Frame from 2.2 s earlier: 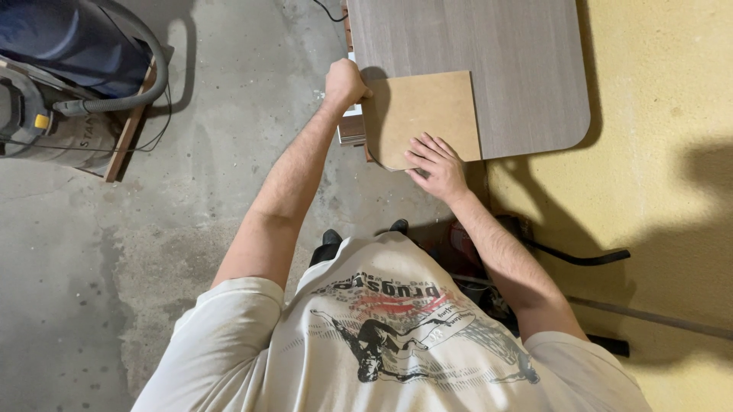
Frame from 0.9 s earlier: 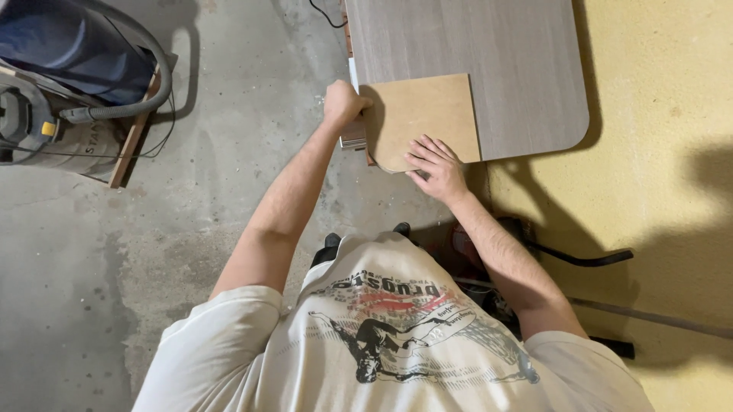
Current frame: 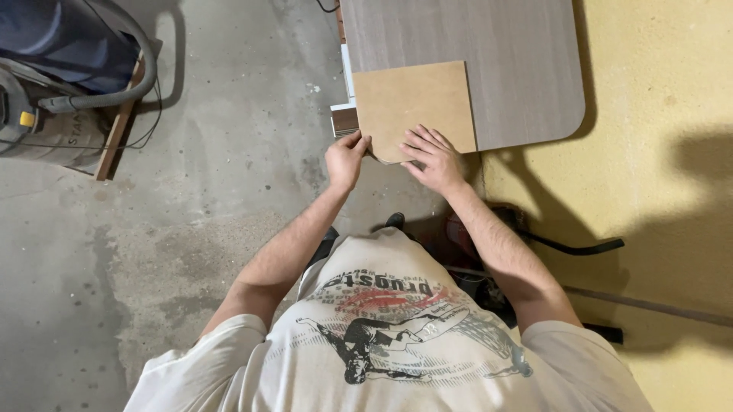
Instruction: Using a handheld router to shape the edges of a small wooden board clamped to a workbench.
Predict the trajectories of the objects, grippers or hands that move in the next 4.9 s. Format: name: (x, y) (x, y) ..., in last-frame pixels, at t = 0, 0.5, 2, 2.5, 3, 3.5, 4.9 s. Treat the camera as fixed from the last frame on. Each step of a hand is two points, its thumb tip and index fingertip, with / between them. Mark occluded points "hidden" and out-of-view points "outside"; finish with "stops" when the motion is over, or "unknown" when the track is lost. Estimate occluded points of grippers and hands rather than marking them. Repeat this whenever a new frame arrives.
left hand: (370, 138)/(363, 132) (369, 139)/(364, 133) (356, 94)/(358, 83) (370, 128)/(363, 124) (370, 128)/(360, 123) (374, 135)/(368, 133) (394, 140)/(406, 94)

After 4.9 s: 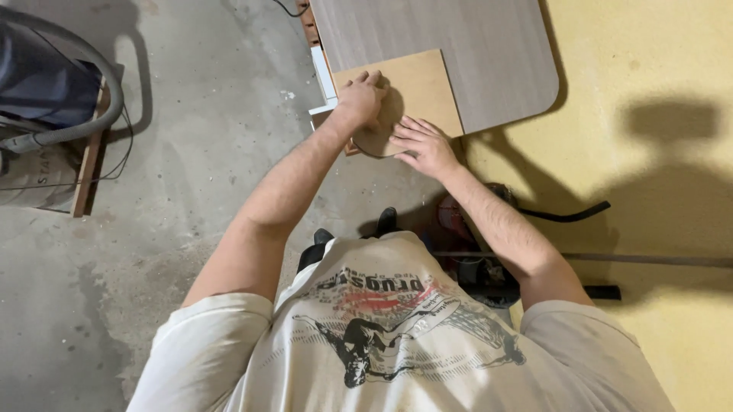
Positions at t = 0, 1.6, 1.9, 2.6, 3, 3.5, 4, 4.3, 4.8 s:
metal locking C-clamp: hidden hidden outside (475, 181) (446, 175) (442, 146) stops
left hand: (382, 133)/(387, 87) (381, 118)/(394, 91) (373, 134)/(385, 100) stops

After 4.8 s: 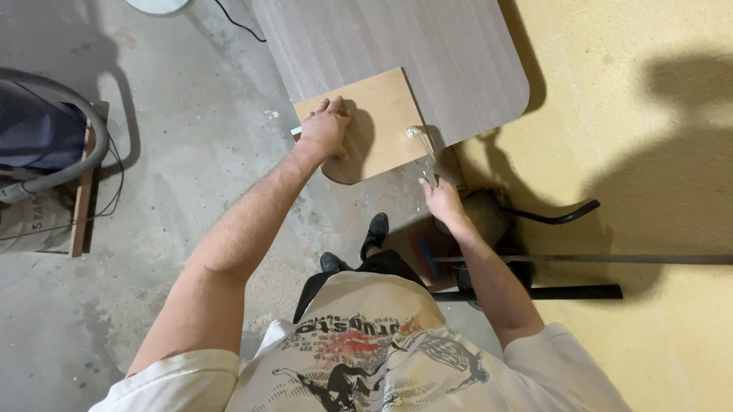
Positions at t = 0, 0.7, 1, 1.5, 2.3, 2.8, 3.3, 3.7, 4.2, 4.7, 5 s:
metal locking C-clamp: hidden hidden hidden outside outside (166, 75) (240, 107) (283, 116) (296, 115) (292, 112) (289, 98)
left hand: (344, 162)/(350, 117) (353, 150)/(348, 119) (345, 129)/(342, 120) outside outside (298, 48)/(302, 59) (332, 71)/(334, 84) stops
right hand: (416, 181)/(428, 190) (424, 169)/(434, 167) (373, 116)/(377, 114) (360, 108)/(366, 119) outside (172, 52)/(150, 43) (225, 94)/(229, 106) (261, 109)/(270, 121) (269, 113)/(277, 123) (262, 108)/(264, 118) (259, 92)/(261, 103)

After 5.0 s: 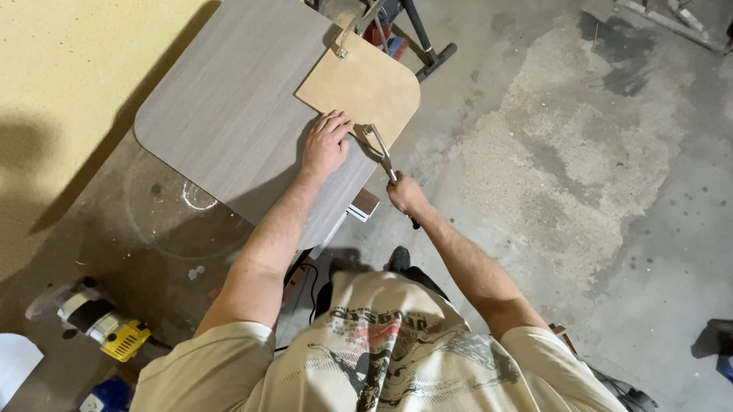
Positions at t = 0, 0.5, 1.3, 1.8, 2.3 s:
yellow and silver trim router: (97, 319) (97, 319) (97, 319) (94, 309) (108, 299)
left hand: (342, 138)/(353, 124) (342, 138)/(353, 124) (340, 138)/(349, 121) (146, 302)/(105, 318) (140, 305)/(140, 313)
right hand: (391, 192)/(395, 192) (382, 180)/(391, 186) (386, 124)/(388, 133) (398, 117)/(396, 126) (419, 162)/(418, 167)

